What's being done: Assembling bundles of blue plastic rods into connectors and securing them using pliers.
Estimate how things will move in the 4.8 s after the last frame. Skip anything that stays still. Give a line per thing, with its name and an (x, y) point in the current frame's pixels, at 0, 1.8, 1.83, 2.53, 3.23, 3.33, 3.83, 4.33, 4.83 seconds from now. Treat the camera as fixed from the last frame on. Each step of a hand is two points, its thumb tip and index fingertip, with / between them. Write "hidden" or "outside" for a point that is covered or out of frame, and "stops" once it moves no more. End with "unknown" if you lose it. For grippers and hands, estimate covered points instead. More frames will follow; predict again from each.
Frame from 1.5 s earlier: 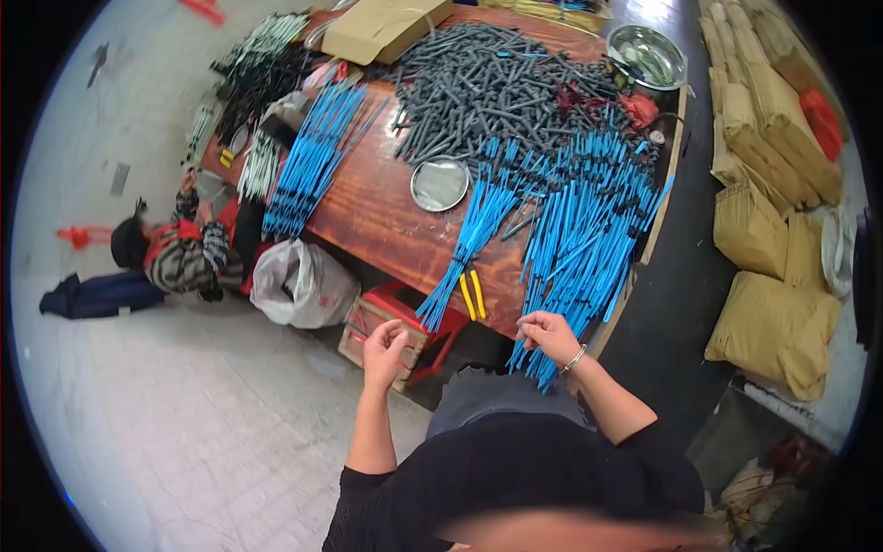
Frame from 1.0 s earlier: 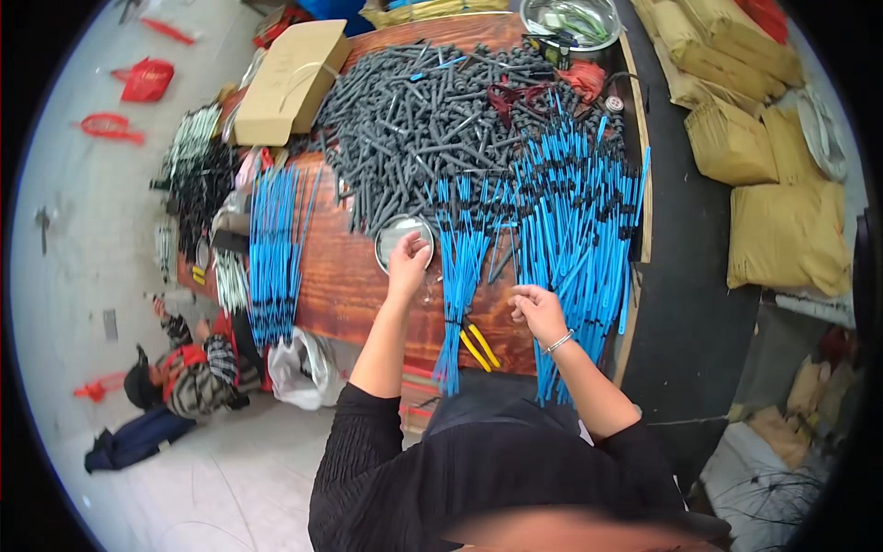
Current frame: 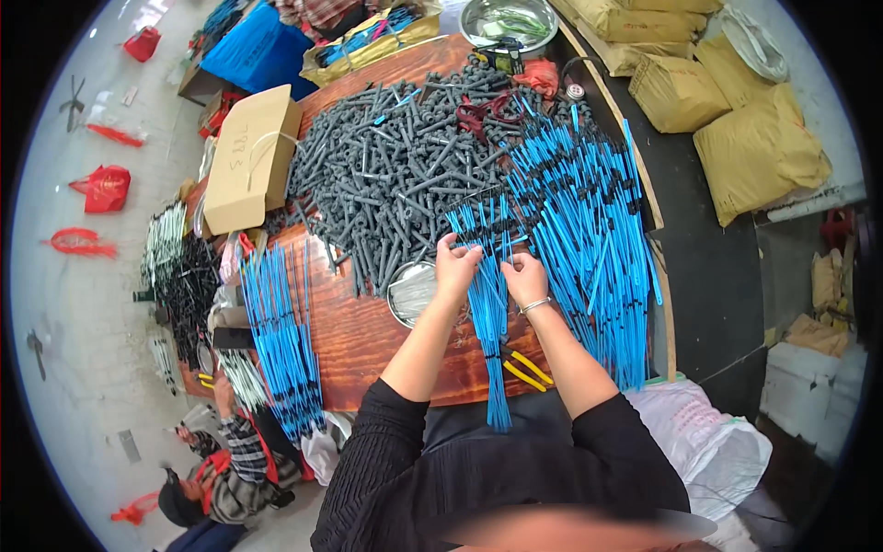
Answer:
bundle of blue rods with black connectors: (488, 297) (438, 355) (435, 356) (379, 406) (347, 444) (343, 451) (348, 439) (369, 433) (404, 449)
single blue rod: hidden (517, 300) (515, 300) (519, 304) (407, 429) (401, 431) (399, 468) hidden hidden
left hand: (479, 246)/(455, 233) (405, 327)/(410, 317) (401, 338)/(406, 327) (371, 429)/(374, 421) (338, 450)/(331, 443) (334, 459)/(326, 452) (351, 469)/(345, 468) (361, 485)/(351, 476) (396, 513)/(396, 511)
right hand: (503, 263)/(508, 261) (512, 229)/(520, 231) (511, 233)/(519, 234) (506, 271)/(516, 269) (414, 438)/(418, 448) (412, 442)/(415, 452) (434, 455)/(440, 461) (419, 465)/(419, 469) (410, 468)/(403, 457)

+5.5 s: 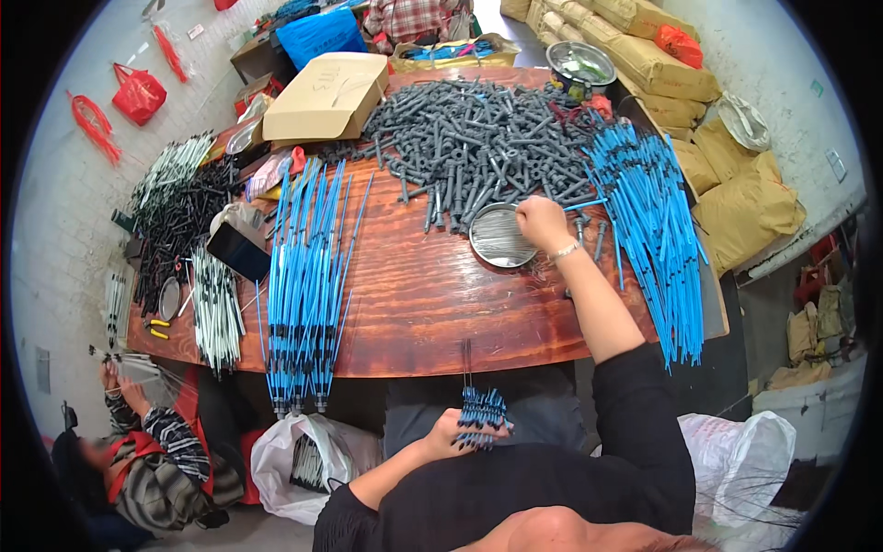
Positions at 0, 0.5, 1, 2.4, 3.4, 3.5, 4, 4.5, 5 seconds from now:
bundle of blue rods with black connectors: (481, 411) (475, 446) (485, 409) (470, 361) (475, 359) (476, 359) (480, 356) (478, 357) (470, 363)
thin metal wire: hidden hidden hidden (511, 312) (495, 352) (493, 352) (488, 353) (485, 354) (477, 352)
left hand: (489, 441)/(502, 433) (488, 472)/(501, 461) (502, 426)/(510, 418) (483, 375)/(492, 364) (488, 377)/(496, 367) (488, 377)/(497, 367) (490, 374)/(499, 364) (486, 370)/(500, 361) (446, 356)/(494, 361)
right hand: (523, 214)/(523, 216) (482, 257)/(476, 258) (526, 314)/(525, 313) (544, 312)/(527, 305) (524, 352)/(510, 344) (519, 353)/(509, 346) (512, 353)/(501, 347) (506, 356)/(495, 347) (506, 352)/(481, 340)

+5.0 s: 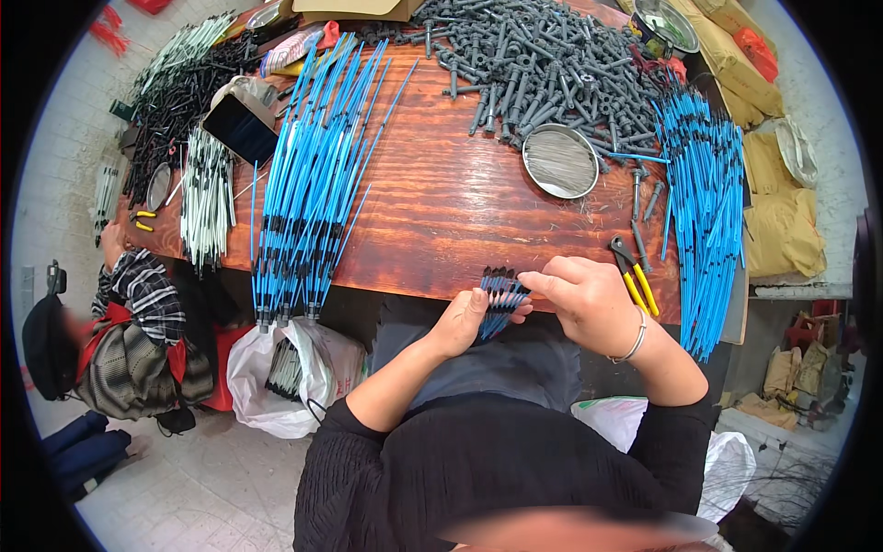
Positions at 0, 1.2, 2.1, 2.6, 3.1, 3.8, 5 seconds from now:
bundle of blue rods with black connectors: (499, 299) (499, 293) (503, 296) (484, 328) (490, 305) stops
thin metal wire: (517, 291) (509, 296) (524, 293) (499, 338) (493, 302) (501, 304) (500, 306)
thin metal wire: hidden hidden hidden hidden (552, 202) (520, 283) (518, 284)
left hand: (476, 287)/(523, 301) (496, 300)/(525, 305) (490, 288)/(525, 308) (502, 349)/(510, 339) (473, 292)/(511, 303) (471, 301)/(509, 306) (471, 299)/(508, 306)
right hand: (549, 299)/(527, 279) (541, 306)/(520, 289) (567, 295)/(569, 289) (560, 167)/(564, 166) (571, 219)/(567, 214) (562, 301)/(541, 286) (558, 301)/(542, 288)

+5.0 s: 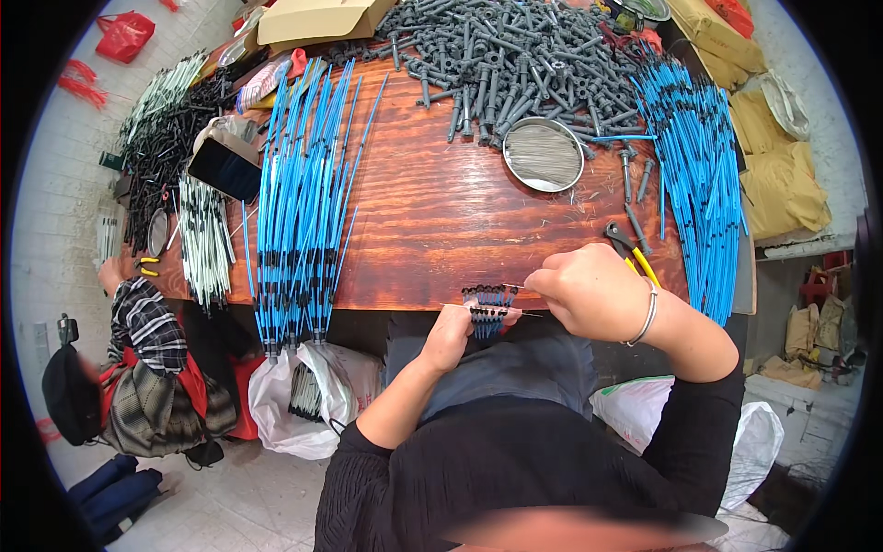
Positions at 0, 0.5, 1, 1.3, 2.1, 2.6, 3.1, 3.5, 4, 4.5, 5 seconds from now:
bundle of blue rods with black connectors: (487, 309) (489, 309) (488, 309) (488, 308) (491, 309) (489, 307) (489, 307) (489, 307) (489, 305) (493, 299) (458, 382)
thin metal wire: (502, 309) (502, 311) (499, 310) (499, 309) (502, 309) (496, 307) (496, 306) (494, 309) (492, 309) (492, 303) (480, 432)
thin metal wire: (513, 287) (501, 287) (501, 288) (502, 286) (512, 283) (504, 279) (503, 279) (499, 281) (486, 283) (488, 278) (458, 457)
left hand: (471, 307)/(510, 308) (473, 306)/(511, 307) (471, 306)/(508, 301) (471, 306)/(510, 303) (474, 299)/(511, 304) (471, 294)/(512, 304) (469, 294)/(510, 304) (458, 291)/(512, 305) (499, 320)/(516, 316) (508, 317)/(518, 309) (470, 406)/(486, 393)
right hand: (556, 299)/(538, 288) (541, 296)/(519, 284) (539, 300)/(515, 287) (538, 299)/(517, 287) (551, 284)/(551, 280) (545, 277)/(547, 270) (545, 276)/(548, 271) (540, 281)/(539, 276) (554, 272)/(550, 261) (543, 293)/(546, 278) (527, 367)/(511, 283)

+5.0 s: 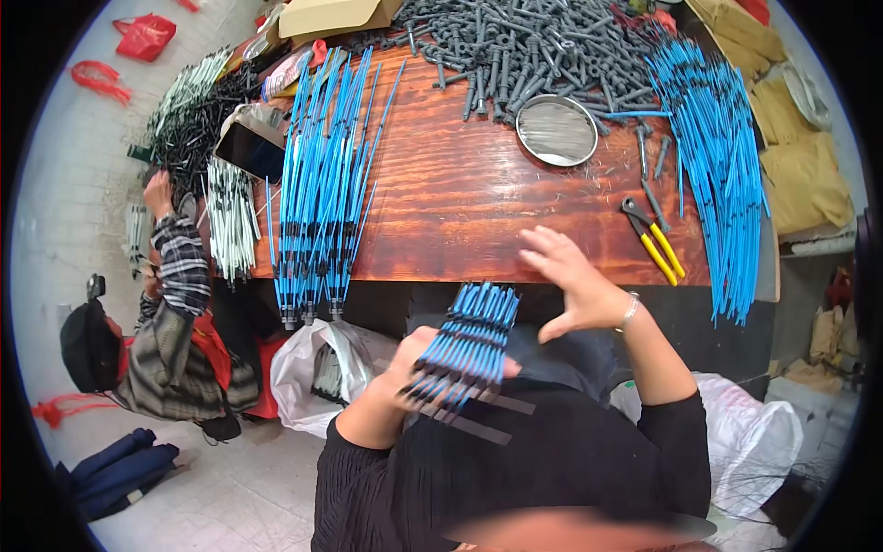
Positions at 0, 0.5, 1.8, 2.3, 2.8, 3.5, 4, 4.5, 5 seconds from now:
bundle of blue rods with black connectors: (466, 345) (453, 400) (512, 326) (503, 279) (500, 290) (515, 283) (508, 272) stops
thin metal wire: (486, 397) (418, 481) (527, 345) hidden hidden (528, 282) (519, 288) (514, 289) (506, 286)
thin metal wire: (462, 422) (398, 491) (537, 371) hidden hidden (532, 290) (518, 299) stops
left hand: (477, 369)/(494, 357) (469, 432)/(474, 430) (527, 357)/(540, 349) (527, 294)/(530, 281) (521, 283)/(517, 249) (525, 310)/(532, 290) (516, 311)/(523, 284) (516, 310)/(527, 279) (521, 306)/(525, 275)
right hand: (540, 339)/(525, 254) (525, 395)/(467, 300) (554, 252)/(531, 212) (485, 280)/(505, 273) (478, 249)/(515, 251) (487, 239)/(487, 234) (576, 155)/(577, 155) (547, 322)/(552, 310) (525, 302)/(532, 298)

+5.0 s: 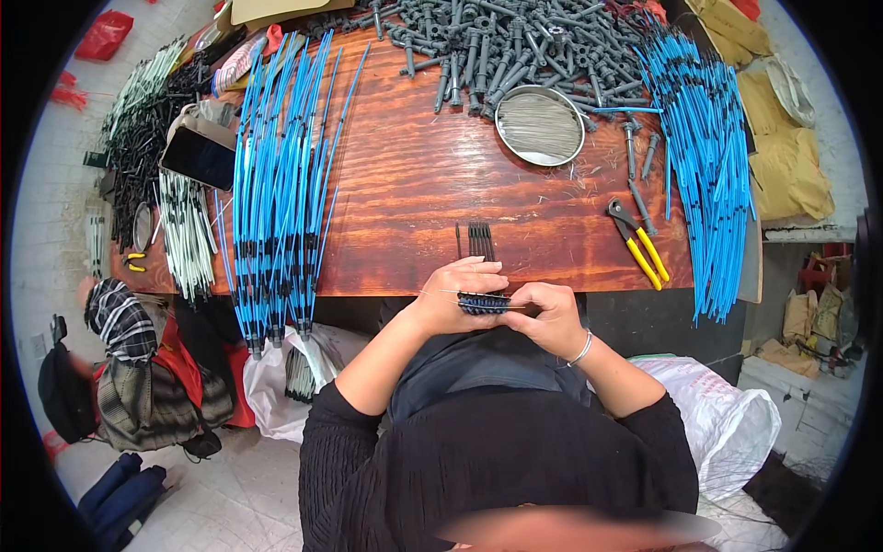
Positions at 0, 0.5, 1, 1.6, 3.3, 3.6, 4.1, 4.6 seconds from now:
thin metal wire: (483, 295) (490, 298) (494, 299) (501, 302) (502, 308) (502, 308) (504, 311) hidden
thin metal wire: (490, 308) (493, 310) (506, 309) (507, 312) (511, 320) (511, 320) (513, 322) hidden
thin metal wire: hidden hidden hidden hidden (513, 230) (493, 222) (485, 226) (481, 221)
right hand: (505, 315)/(513, 310) (532, 310)/(537, 294) (562, 140)/(566, 143) (473, 229)/(465, 227) (543, 239)/(535, 232) (523, 234)/(517, 229) (536, 248)/(527, 222) (470, 322)/(468, 287)

